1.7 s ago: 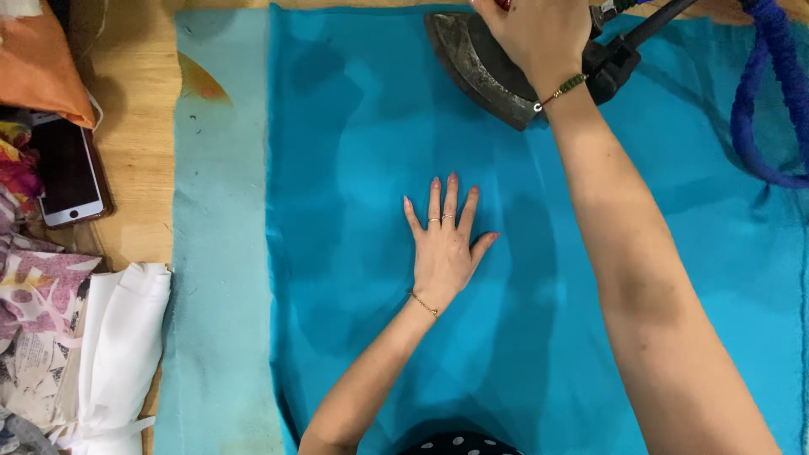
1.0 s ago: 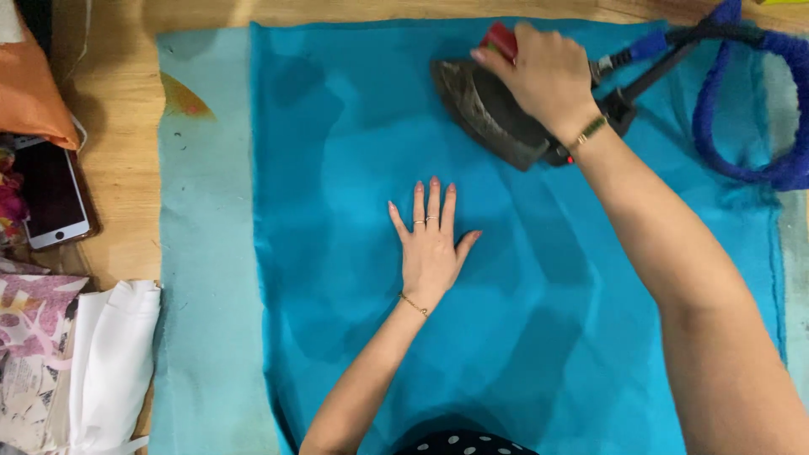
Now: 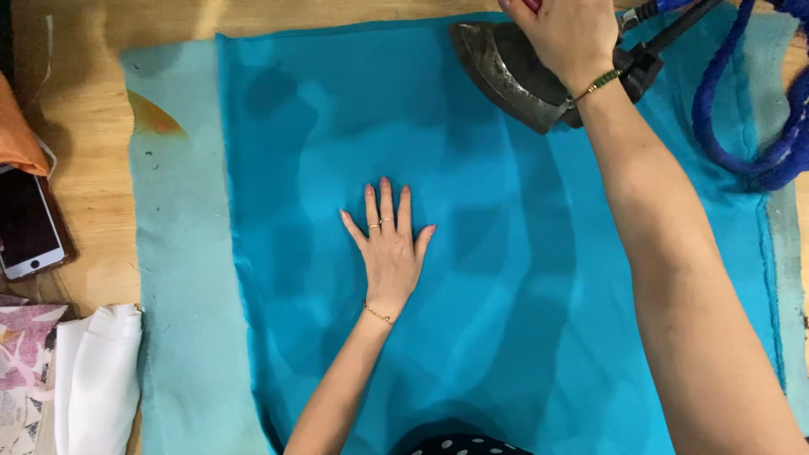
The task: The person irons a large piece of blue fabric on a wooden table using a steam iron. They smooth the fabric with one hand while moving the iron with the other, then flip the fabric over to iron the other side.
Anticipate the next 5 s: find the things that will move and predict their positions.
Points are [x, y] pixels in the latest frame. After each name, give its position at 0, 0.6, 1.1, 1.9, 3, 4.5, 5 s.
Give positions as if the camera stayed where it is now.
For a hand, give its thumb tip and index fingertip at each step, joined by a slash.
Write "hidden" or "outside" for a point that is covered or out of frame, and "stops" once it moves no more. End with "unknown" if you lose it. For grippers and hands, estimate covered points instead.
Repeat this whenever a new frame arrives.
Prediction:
black steam iron with red handle: [546, 141] [539, 115] [507, 265] [410, 173] [356, 105] [348, 72] [370, 123]
left hand: [435, 224]/[404, 188] [367, 200]/[330, 168] [306, 173]/[280, 146] [242, 143]/[238, 125] [234, 139]/[226, 120] [228, 142]/[220, 123] [221, 145]/[215, 131]

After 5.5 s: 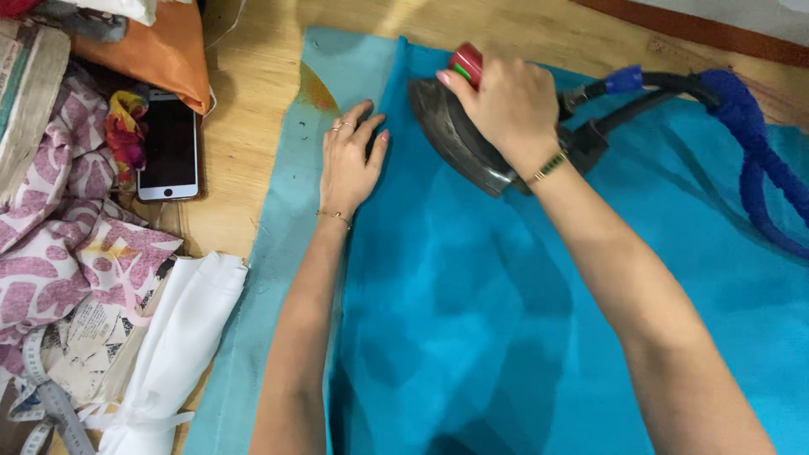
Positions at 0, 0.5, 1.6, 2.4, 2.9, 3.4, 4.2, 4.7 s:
black steam iron with red handle: [496, 129] [470, 103] [468, 93] [503, 166] [573, 311] [547, 400] [488, 424] [452, 409]
left hand: [385, 136]/[382, 118] [386, 135]/[383, 118] [384, 136]/[382, 118] [380, 137]/[379, 122] [379, 137]/[378, 125] [352, 136]/[363, 127] [340, 452]/[308, 427] [324, 445]/[309, 428]
right hand: [440, 79]/[490, 73] [423, 39]/[469, 45] [419, 23]/[464, 13] [454, 125]/[505, 110] [531, 335]/[554, 292] [500, 437]/[537, 407] [426, 446]/[474, 411] [388, 425]/[437, 391]

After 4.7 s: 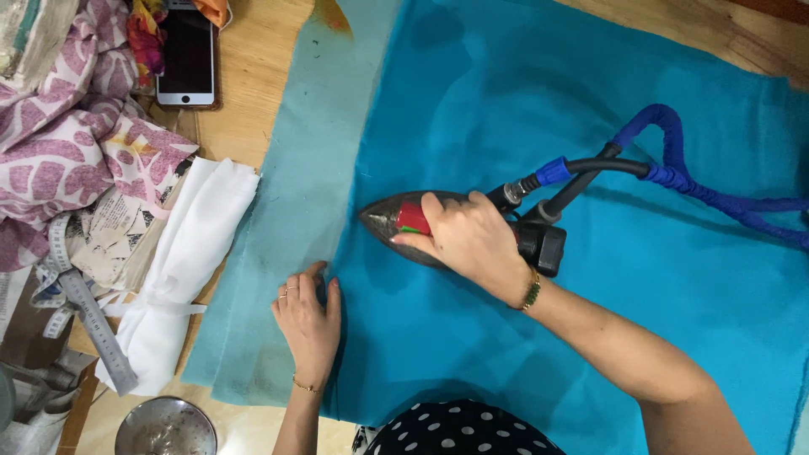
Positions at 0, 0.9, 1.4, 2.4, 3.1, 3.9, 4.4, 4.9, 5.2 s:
black steam iron with red handle: [453, 233] [443, 250] [448, 200] [482, 151] [498, 87] [504, 40] [507, 10] [513, 30] [534, 98]
left hand: [335, 281]/[322, 266] [326, 285]/[317, 268] [327, 282]/[317, 265] [427, 267]/[413, 235] [452, 225]/[437, 189] [451, 212]/[436, 177] [452, 209]/[434, 177] [452, 212]/[434, 181] [452, 218]/[433, 186]
right hand: [396, 245]/[440, 220] [386, 273]/[423, 236] [390, 202]/[437, 181] [423, 135]/[474, 118] [443, 42]/[498, 43] outside outside outside [488, 64]/[534, 55]

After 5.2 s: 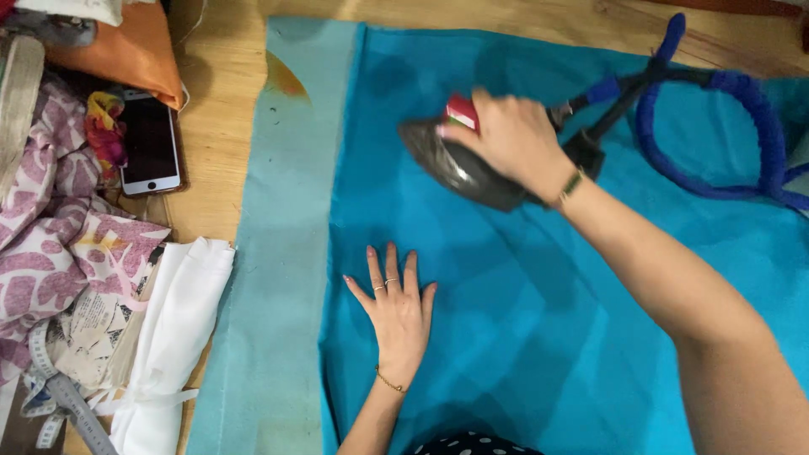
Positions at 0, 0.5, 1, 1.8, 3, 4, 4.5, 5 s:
black steam iron with red handle: [493, 154] [573, 255] [601, 136] hidden [597, 72] [579, 95] [593, 102] [606, 109]
left hand: [435, 283]/[410, 253] [449, 287]/[424, 259] [499, 299]/[482, 262] [510, 298]/[486, 252] [507, 294]/[481, 250] [505, 293]/[480, 248] [505, 294]/[480, 250] [492, 304]/[466, 262]
right hand: [441, 131]/[485, 112] [529, 261]/[572, 239] [562, 103]/[609, 97] unknown

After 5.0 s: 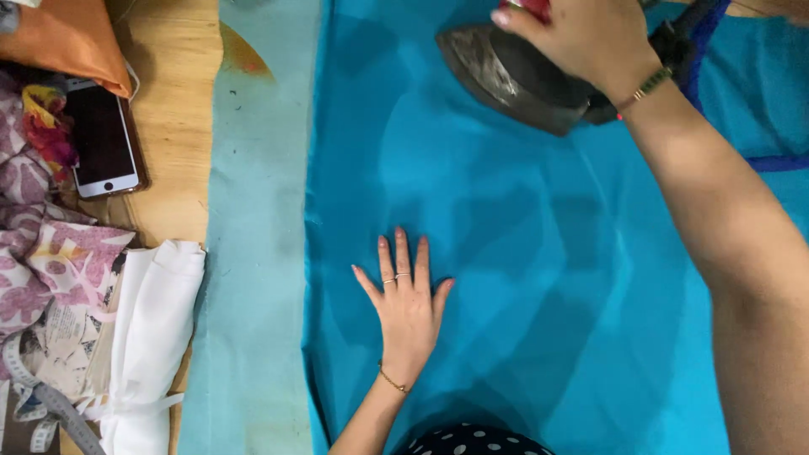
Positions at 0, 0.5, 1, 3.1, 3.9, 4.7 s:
black steam iron with red handle: [546, 70] [609, 248] [532, 232] [451, 70] [439, 110] [503, 201]
left hand: [452, 281]/[422, 240] [438, 302]/[404, 266] [444, 307]/[406, 269] [450, 294]/[414, 255] [453, 299]/[419, 260] [453, 296]/[417, 262]
right hand: [507, 23]/[530, 13] [574, 259]/[602, 227] [477, 240]/[523, 216] outside/[438, 14] [370, 63]/[427, 59] [446, 182]/[496, 160]

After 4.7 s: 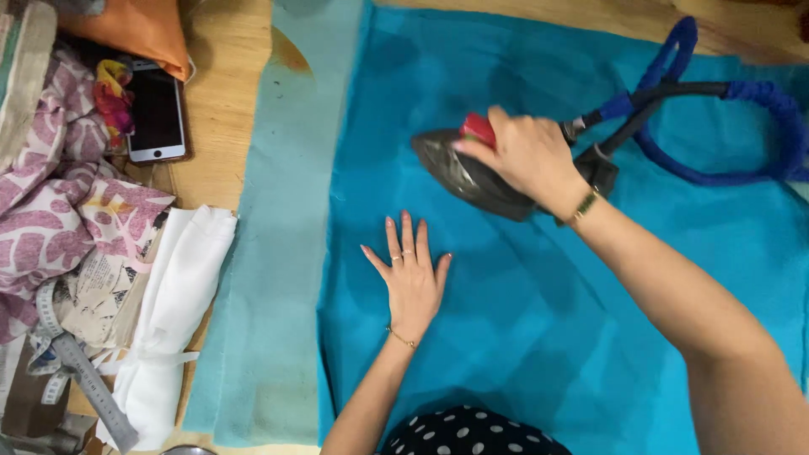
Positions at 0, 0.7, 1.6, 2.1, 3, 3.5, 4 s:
black steam iron with red handle: [506, 167] [717, 406] [761, 265] [779, 397] outside outside outside
left hand: [451, 255]/[421, 222] [478, 258]/[446, 228] [607, 398]/[589, 351] [604, 395]/[577, 344] [605, 379]/[578, 333] stops
right hand: [458, 145]/[502, 131] [667, 414]/[709, 394] [697, 254]/[756, 232] [719, 395]/[759, 370] [756, 330]/outside [754, 317]/outside [747, 348]/outside

